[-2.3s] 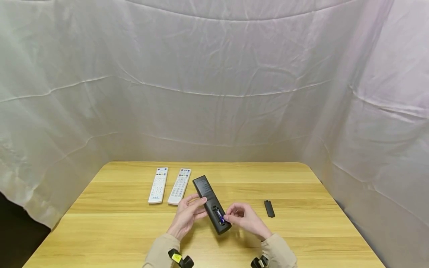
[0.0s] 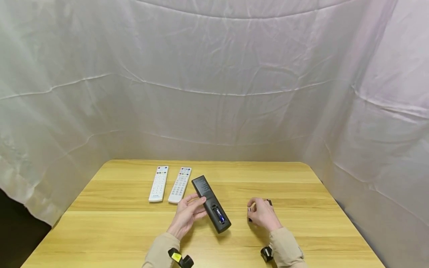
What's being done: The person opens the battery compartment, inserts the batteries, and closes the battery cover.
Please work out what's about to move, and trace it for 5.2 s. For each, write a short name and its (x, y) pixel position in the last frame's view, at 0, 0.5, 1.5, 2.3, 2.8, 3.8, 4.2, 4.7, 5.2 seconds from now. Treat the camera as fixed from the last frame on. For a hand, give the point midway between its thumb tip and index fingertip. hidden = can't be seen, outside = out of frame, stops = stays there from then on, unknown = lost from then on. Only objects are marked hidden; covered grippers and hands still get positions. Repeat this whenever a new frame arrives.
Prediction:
blue and silver battery: (249, 214) (247, 203) (244, 195) (232, 200) (216, 210) hidden hidden hidden hidden
right hand: (250, 210) (248, 201) (242, 195) (233, 199) (216, 206) (216, 212) stops

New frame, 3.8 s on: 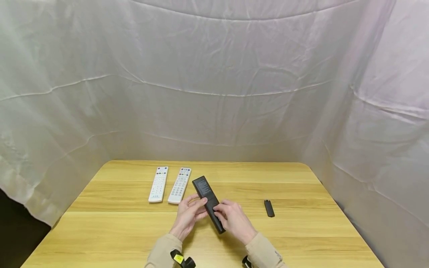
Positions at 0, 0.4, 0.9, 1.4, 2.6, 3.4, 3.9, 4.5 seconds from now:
right hand: (215, 212) (215, 212) (216, 213) (214, 212) (240, 197) (275, 197) (275, 199) (276, 202)

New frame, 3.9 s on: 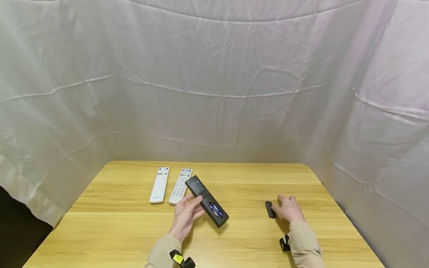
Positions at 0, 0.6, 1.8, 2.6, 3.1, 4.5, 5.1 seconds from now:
black battery cover: (270, 209) (270, 209) (267, 209) (264, 208) (259, 206) (223, 208) (219, 209)
right hand: (276, 200) (277, 202) (265, 204) (264, 203) (258, 201) (221, 206) (216, 206)

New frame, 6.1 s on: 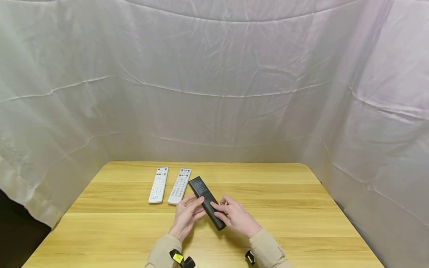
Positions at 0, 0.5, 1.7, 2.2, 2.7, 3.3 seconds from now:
black remote control: (208, 203) (208, 203) (209, 204) (208, 202) (204, 194) (202, 189)
left hand: (202, 196) (202, 197) (205, 196) (208, 194) (204, 185) (204, 182)
right hand: (214, 208) (214, 208) (216, 206) (220, 202) stops

